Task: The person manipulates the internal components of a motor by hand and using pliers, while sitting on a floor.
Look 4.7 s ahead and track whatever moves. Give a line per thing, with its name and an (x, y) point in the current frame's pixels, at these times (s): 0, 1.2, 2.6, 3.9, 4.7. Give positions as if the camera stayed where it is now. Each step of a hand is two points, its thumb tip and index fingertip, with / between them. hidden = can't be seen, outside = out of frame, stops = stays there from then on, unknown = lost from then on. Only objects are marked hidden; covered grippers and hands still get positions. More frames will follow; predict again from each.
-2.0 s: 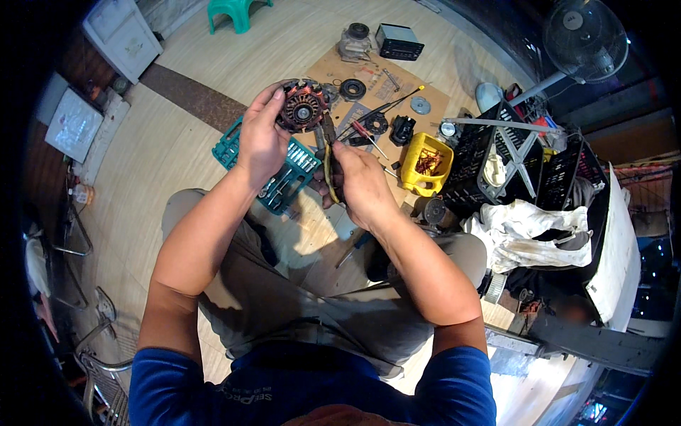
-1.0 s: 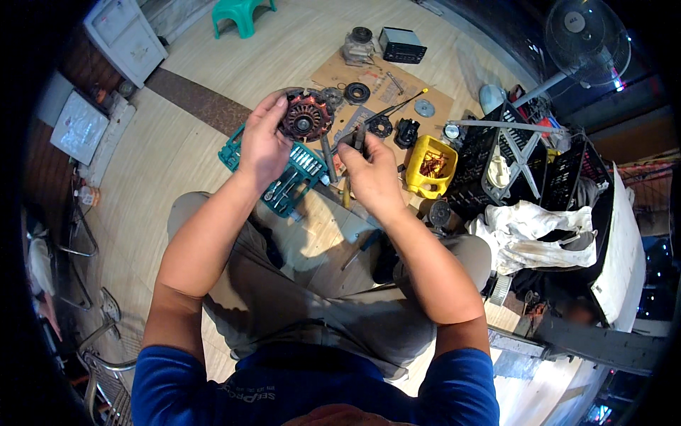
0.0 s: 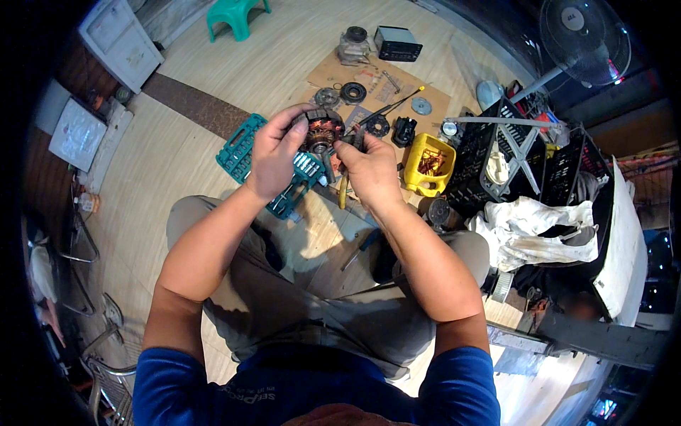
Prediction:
copper-wound motor rotor: (321, 129) (324, 139) (305, 130) (306, 141) (304, 142)
yellow-handled pliers: (349, 168) (359, 174) (337, 161) (336, 182) (339, 183)
left hand: (303, 123)/(314, 109) (312, 131)/(316, 118) (284, 111)/(304, 110) (285, 109)/(323, 127) (285, 111)/(322, 127)
right hand: (338, 143)/(335, 144) (348, 154)/(345, 156) (324, 155)/(332, 147) (323, 152)/(315, 146) (328, 149)/(321, 140)

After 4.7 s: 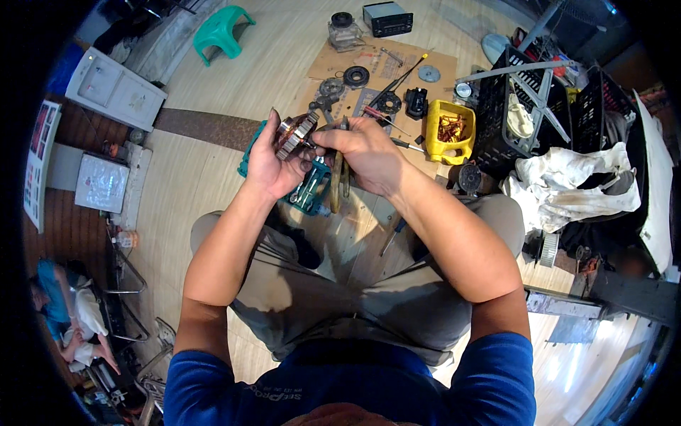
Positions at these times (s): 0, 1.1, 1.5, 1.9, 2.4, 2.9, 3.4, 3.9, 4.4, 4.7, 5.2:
copper-wound motor rotor: (296, 136) (297, 138) (304, 146) (308, 151) (302, 147) (300, 145) (305, 150) (302, 146) (294, 146) (293, 148) (296, 143)
yellow-handled pliers: (339, 168) (340, 128) (332, 143) (340, 138) (341, 134) (345, 139) (348, 136) (351, 133) (348, 130) (354, 128) (361, 142)
left hand: (272, 112)/(312, 117) (265, 116)/(309, 120) (271, 114)/(320, 124) (269, 113)/(323, 130) (262, 111)/(318, 128) (254, 112)/(312, 124) (262, 115)/(321, 126) (255, 114)/(315, 124) (258, 114)/(308, 121) (253, 113)/(315, 128) (247, 116)/(312, 119)
right hand: (318, 138)/(311, 131) (325, 130)/(329, 115) (327, 143)/(327, 128) (330, 144)/(334, 130) (338, 130)/(340, 116) (331, 137)/(332, 121) (335, 143)/(337, 136) (333, 135)/(338, 120) (328, 132)/(329, 114) (331, 128)/(334, 115) (340, 111)/(343, 106)

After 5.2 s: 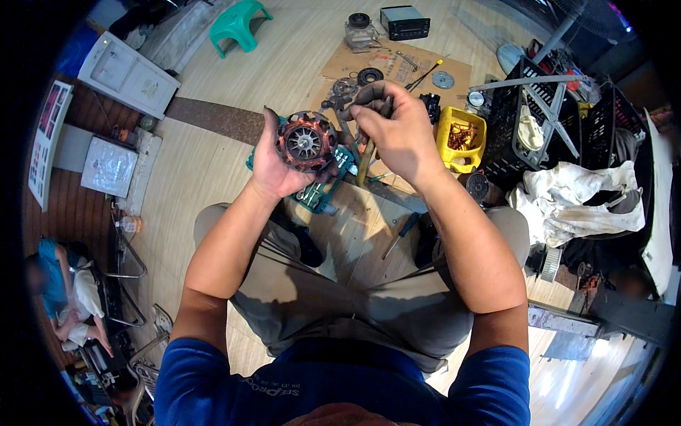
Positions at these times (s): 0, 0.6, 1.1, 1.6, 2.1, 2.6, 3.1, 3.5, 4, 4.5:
copper-wound motor rotor: (306, 141) (293, 128) (293, 118) (297, 118) (299, 118) (306, 123) (322, 149) (306, 134) (298, 125) (299, 123)
yellow-handled pliers: (371, 144) (370, 147) (383, 152) (392, 152) (400, 145) (403, 141) (429, 123) (437, 125) (413, 155) (390, 192)
left hand: (259, 110)/(324, 118) (239, 111)/(303, 105) (267, 112)/(295, 99) (285, 118)/(300, 100) (290, 123)/(300, 98) (297, 131)/(304, 101) (306, 150)/(328, 122) (279, 122)/(309, 107) (268, 109)/(301, 97) (298, 146)/(299, 100)
right hand: (352, 112)/(356, 107) (360, 120)/(358, 116) (371, 121)/(369, 117) (380, 119)/(382, 109) (392, 113)/(395, 102) (398, 106)/(403, 96) (425, 87)/(431, 79) (436, 94)/(439, 88) (412, 132)/(415, 132) (399, 207)/(403, 196)

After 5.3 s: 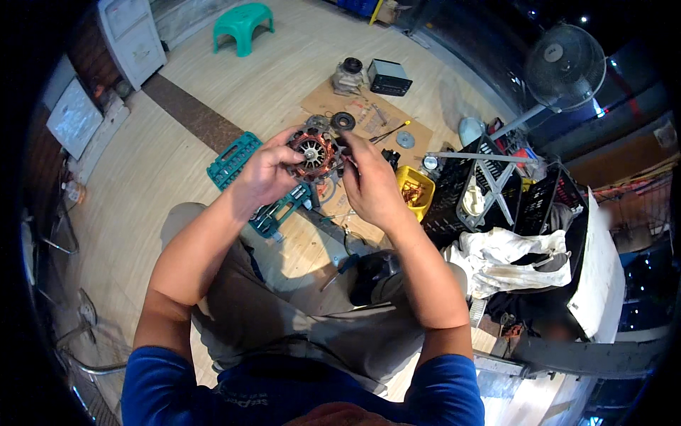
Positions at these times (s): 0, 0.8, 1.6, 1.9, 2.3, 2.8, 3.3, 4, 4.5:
copper-wound motor rotor: (314, 152) (307, 146) (331, 183) (331, 179) (333, 178) (320, 163) (327, 183) (292, 150) (307, 162)
left hand: (296, 157)/(321, 132) (301, 148)/(311, 127) (324, 190)/(338, 165) (328, 200)/(336, 166) (329, 176)/(335, 167) (320, 162)/(327, 153) (323, 181)/(329, 164) (298, 162)/(293, 141) (297, 162)/(310, 145)
right hand: (344, 166)/(341, 133) (359, 181)/(360, 175) (340, 169)/(331, 166) (341, 167)/(339, 152) (359, 151)/(344, 164) (354, 177)/(355, 172) (371, 156)/(372, 154) (385, 195)/(384, 187) (426, 158)/(427, 155)

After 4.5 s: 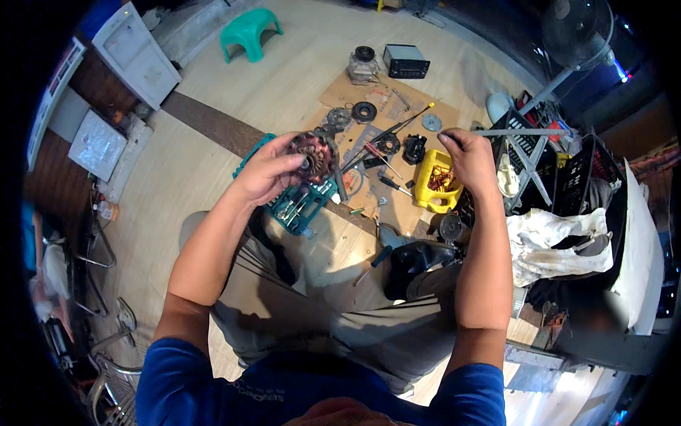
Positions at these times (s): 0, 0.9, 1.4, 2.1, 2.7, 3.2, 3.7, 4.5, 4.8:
copper-wound motor rotor: (313, 157) (250, 105) (241, 104) (336, 162) (332, 177) (335, 190) (326, 175) (331, 179) (334, 191)
left hand: (301, 158)/(316, 139) (238, 107)/(249, 95) (227, 106)/(241, 92) (334, 169)/(342, 149) (336, 192)/(334, 165) (332, 205)/(337, 177) (323, 168)/(335, 163) (331, 183)/(334, 166) (323, 192)/(347, 173)
right hand: (444, 139)/(445, 136) (451, 163)/(452, 159) (483, 164)/(483, 158) (499, 347)/(501, 342) (354, 201)/(364, 186) (370, 185)/(376, 186) (367, 234)/(369, 232) (403, 187)/(406, 183) (459, 177)/(462, 175)

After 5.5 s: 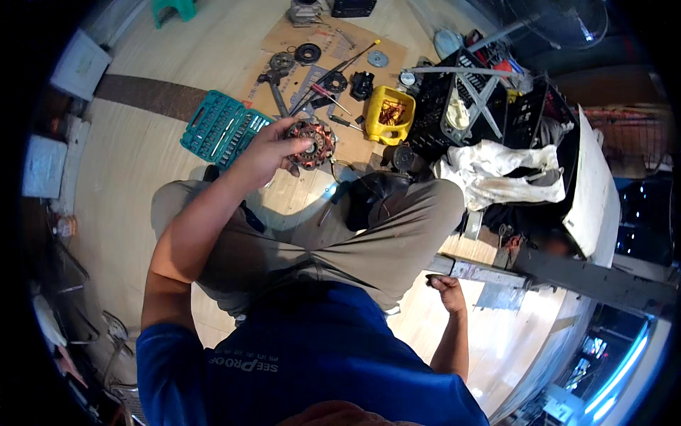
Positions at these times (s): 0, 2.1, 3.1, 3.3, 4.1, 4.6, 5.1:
copper-wound motor rotor: (312, 143) (301, 134) (322, 155) (319, 155) (314, 163) (306, 147) (320, 161)
left hand: (307, 141)/(310, 125) (294, 134)/(307, 117) (323, 159)/(324, 138) (322, 161)/(320, 142) (319, 172)/(318, 146) (296, 145)/(307, 131) (321, 163)/(321, 143)
right hand: (436, 279)/(433, 276) (430, 203)/(433, 205) (363, 183)/(387, 155) (334, 181)/(339, 168) (366, 211)/(366, 204) (454, 218)/(455, 219) (433, 286)/(436, 276)

